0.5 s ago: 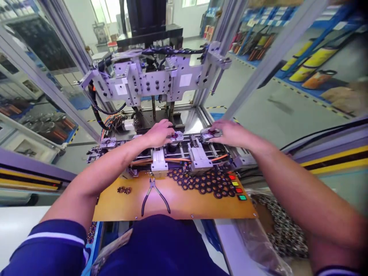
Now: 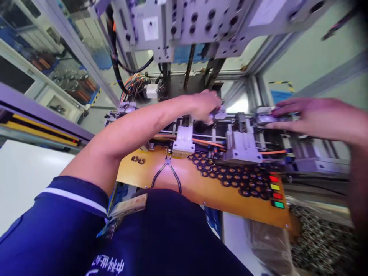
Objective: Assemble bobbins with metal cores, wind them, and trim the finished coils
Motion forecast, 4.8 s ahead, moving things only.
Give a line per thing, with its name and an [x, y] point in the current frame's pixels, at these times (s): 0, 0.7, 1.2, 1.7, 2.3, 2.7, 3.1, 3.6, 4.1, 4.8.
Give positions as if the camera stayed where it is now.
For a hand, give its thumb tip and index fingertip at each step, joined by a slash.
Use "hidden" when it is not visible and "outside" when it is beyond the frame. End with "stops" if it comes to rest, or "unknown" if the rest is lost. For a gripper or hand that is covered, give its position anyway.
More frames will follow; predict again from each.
red copper-wound coil: [277, 112] [144, 179] [140, 173] [137, 168] stops
metal core with black bobbin: hidden hidden hidden [208, 170] [145, 188] [129, 171] [123, 107] stops
left hand: [209, 124]/[211, 113] [129, 176]/[130, 175] [145, 171]/[141, 156] [139, 175]/[131, 159] [148, 196]/[151, 182] [133, 182]/[126, 167] [126, 165]/[120, 158] [130, 166]/[124, 158] [129, 166]/[123, 159] [133, 118]/[128, 106]
right hand: [256, 124]/[268, 116] [143, 180]/[143, 182] [185, 191]/[182, 185] [204, 175]/[200, 173] [150, 196]/[143, 194] [135, 173]/[127, 174] [123, 109]/[123, 111] [127, 110]/[127, 112] [133, 113]/[127, 116] [190, 195]/[178, 184]

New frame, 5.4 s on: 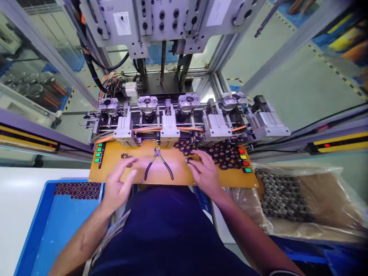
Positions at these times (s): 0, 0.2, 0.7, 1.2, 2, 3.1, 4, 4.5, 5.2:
metal core with black bobbin: [189, 160] [161, 179] [142, 175] [145, 100] [146, 101] [147, 97] stops
metal core with black bobbin: hidden hidden hidden hidden hidden [172, 162] [188, 95] [190, 93] [188, 97]
left hand: [137, 170]/[139, 157] [161, 184]/[166, 172] [148, 183]/[144, 166] [114, 162]/[109, 156] [116, 162]/[114, 156] [149, 173]/[151, 167] [115, 160]/[109, 154] stops
right hand: [189, 163]/[185, 163] [168, 185]/[162, 185] [149, 177]/[142, 180] [148, 101]/[145, 105] [158, 105]/[146, 104] [177, 165]/[172, 164] [188, 103]/[184, 105] [194, 94]/[188, 98] [203, 106]/[188, 101]

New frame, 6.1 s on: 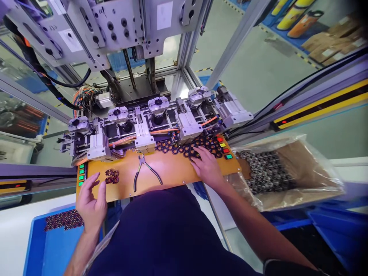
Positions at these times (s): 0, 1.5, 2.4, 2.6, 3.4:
metal core with black bobbin: [194, 153] [201, 83] [200, 87] [200, 87] [197, 90]
left hand: [104, 185]/[97, 176] [103, 191]/[97, 188] [108, 189]/[102, 185] stops
right hand: [193, 160]/[190, 160] [204, 86]/[200, 89] [202, 88]/[197, 92] [202, 88]/[197, 92] [210, 97]/[195, 95]

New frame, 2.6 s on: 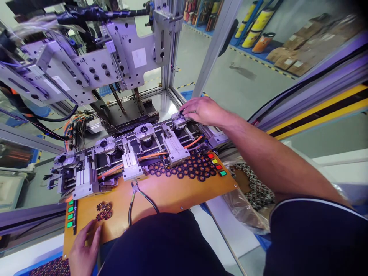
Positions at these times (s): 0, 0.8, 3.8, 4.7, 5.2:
red copper-wound coil: [99, 217] [99, 217] outside outside outside
left hand: [100, 228]/[94, 223] [98, 228]/[93, 223] outside outside outside
right hand: [184, 115]/[180, 118] [193, 121]/[179, 120] [196, 266]/[194, 258] [221, 187]/[223, 178] outside

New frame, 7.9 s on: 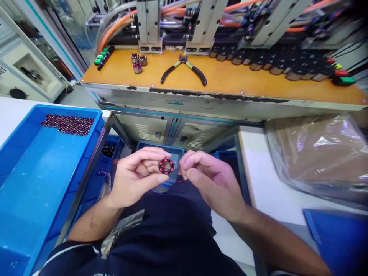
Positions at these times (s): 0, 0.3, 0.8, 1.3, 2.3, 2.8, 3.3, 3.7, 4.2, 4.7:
red copper-wound coil: [166, 166] [168, 165] [168, 167] [171, 178] [167, 182] [168, 187] [169, 188] [171, 192] [166, 192] [164, 197]
left hand: [168, 180]/[167, 161] [172, 180]/[166, 161] [170, 178]/[169, 161] [171, 191]/[174, 170] [166, 197]/[169, 173] [167, 202]/[171, 180] [168, 206]/[168, 181] [173, 215]/[177, 181] [167, 216]/[173, 185] [164, 219]/[172, 189]
right hand: [180, 172]/[183, 177] [176, 167]/[179, 175] [177, 168]/[181, 174] [178, 178]/[188, 180] [176, 168]/[186, 177] [176, 177]/[180, 189] [179, 184]/[183, 197] [183, 189]/[186, 203] [197, 193]/[191, 189] [178, 200]/[176, 205]

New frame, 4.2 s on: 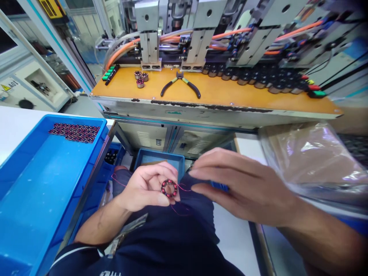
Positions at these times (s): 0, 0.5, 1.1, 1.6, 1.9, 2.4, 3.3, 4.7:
red copper-wound coil: [169, 189] [167, 193] [172, 182] [171, 182] [169, 197] [164, 185] [167, 205] [174, 181]
left hand: [170, 208]/[175, 182] [168, 211]/[174, 186] [171, 198]/[175, 174] [166, 206]/[156, 191] [156, 195]/[171, 190] [156, 210]/[147, 193] [150, 188]/[170, 189] [177, 195]/[159, 185]
right hand: [196, 188]/[190, 184] [180, 196]/[178, 199] [183, 183]/[182, 187] [185, 180]/[183, 184] [178, 193]/[179, 200] [173, 185]/[178, 189] [175, 195]/[179, 203] [190, 177]/[188, 182]

